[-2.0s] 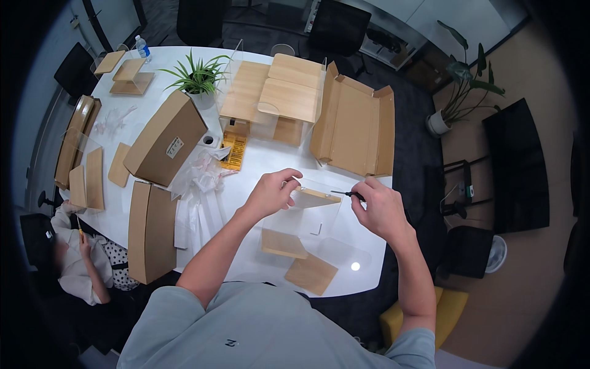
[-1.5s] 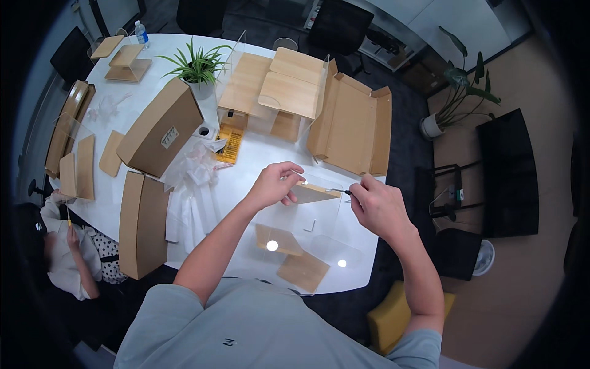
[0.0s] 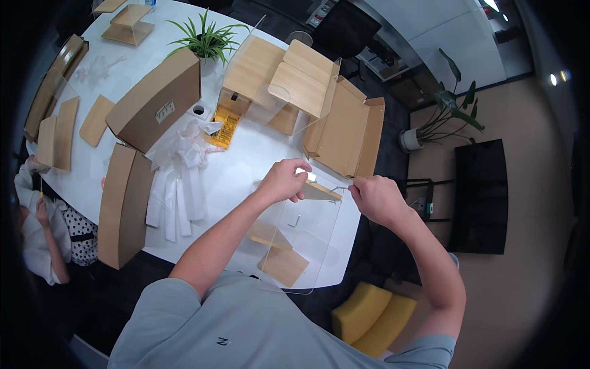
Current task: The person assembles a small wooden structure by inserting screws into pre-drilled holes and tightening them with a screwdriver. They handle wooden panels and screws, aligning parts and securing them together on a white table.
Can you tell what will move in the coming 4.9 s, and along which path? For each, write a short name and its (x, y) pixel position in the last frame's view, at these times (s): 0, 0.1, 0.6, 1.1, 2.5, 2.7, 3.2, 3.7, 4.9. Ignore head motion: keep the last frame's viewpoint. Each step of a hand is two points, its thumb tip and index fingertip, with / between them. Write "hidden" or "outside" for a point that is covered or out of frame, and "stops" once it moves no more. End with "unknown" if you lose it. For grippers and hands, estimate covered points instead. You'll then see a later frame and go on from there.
right hand: (354, 190)/(362, 194) (356, 188)/(364, 193) (357, 193)/(363, 194) (354, 191)/(355, 192) (356, 196)/(355, 197) (358, 199)/(356, 195) (360, 195)/(358, 196) (358, 203)/(360, 200) (356, 206)/(353, 200)

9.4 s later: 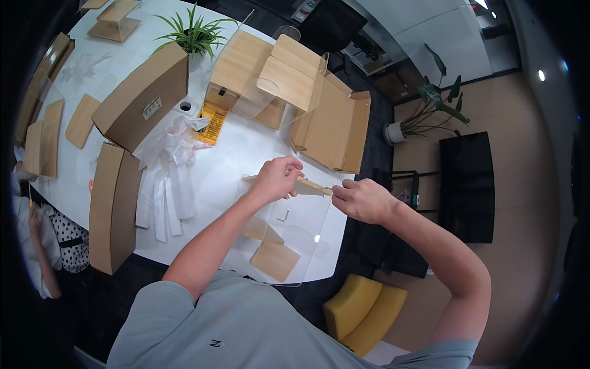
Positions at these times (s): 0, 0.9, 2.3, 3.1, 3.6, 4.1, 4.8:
right hand: (347, 202)/(345, 199) (348, 205)/(345, 200) (342, 195)/(336, 191) (338, 193)/(335, 192) (343, 199)/(341, 199) (339, 199)/(333, 192) (341, 190)/(337, 189)

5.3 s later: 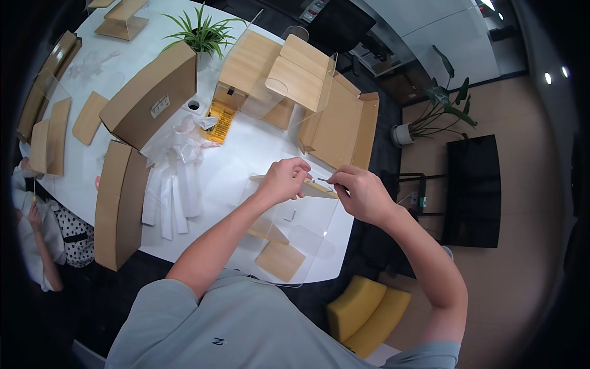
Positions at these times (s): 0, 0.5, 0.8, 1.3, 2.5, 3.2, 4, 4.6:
right hand: (341, 187)/(335, 184) (338, 189)/(332, 187) (335, 194)/(333, 192) (332, 183)/(328, 177) (335, 191)/(331, 189) (334, 195)/(334, 192) (332, 187)/(329, 182) (329, 184)/(327, 181)

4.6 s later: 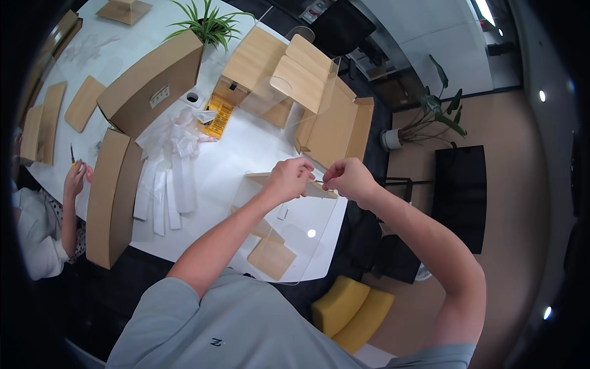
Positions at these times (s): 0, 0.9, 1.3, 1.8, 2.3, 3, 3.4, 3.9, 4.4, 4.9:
right hand: (330, 185)/(327, 182) (330, 184)/(326, 181) (333, 196)/(334, 193) (330, 184)/(327, 179) (334, 194)/(334, 192) (334, 196)/(329, 193) (330, 184)/(324, 182) (335, 198)/(337, 196) (330, 187)/(324, 183) (332, 197)/(331, 194)

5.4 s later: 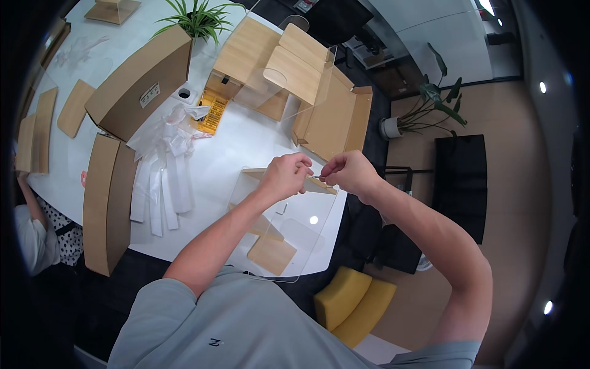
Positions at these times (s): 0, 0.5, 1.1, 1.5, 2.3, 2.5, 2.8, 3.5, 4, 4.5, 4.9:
black-handled screwdriver: (323, 178) (321, 181) (324, 179) (323, 180) (322, 179) (321, 177) (324, 176) (315, 225) (298, 203) (363, 218) (363, 218)
wooden shelf assembly with clear acrylic side: (306, 189) (305, 190) (305, 190) (306, 190) (305, 189) (304, 190) (305, 189) (295, 193) (294, 185) stops
left hand: (305, 166)/(308, 167) (304, 168)/(308, 169) (304, 169)/(308, 169) (304, 167)/(308, 167) (304, 166)/(308, 167) (303, 167)/(307, 167) (304, 166)/(308, 165) (290, 167)/(289, 164) (282, 157)/(280, 156) stops
right hand: (329, 180)/(325, 177) (330, 193)/(334, 193) (330, 181)/(326, 178) (332, 192)/(331, 190) (330, 191)/(331, 188) (329, 188)/(326, 183) (328, 184)/(321, 171) (313, 227)/(312, 223) (298, 206)/(301, 199) (361, 233)/(371, 222) (369, 243)/(384, 225)

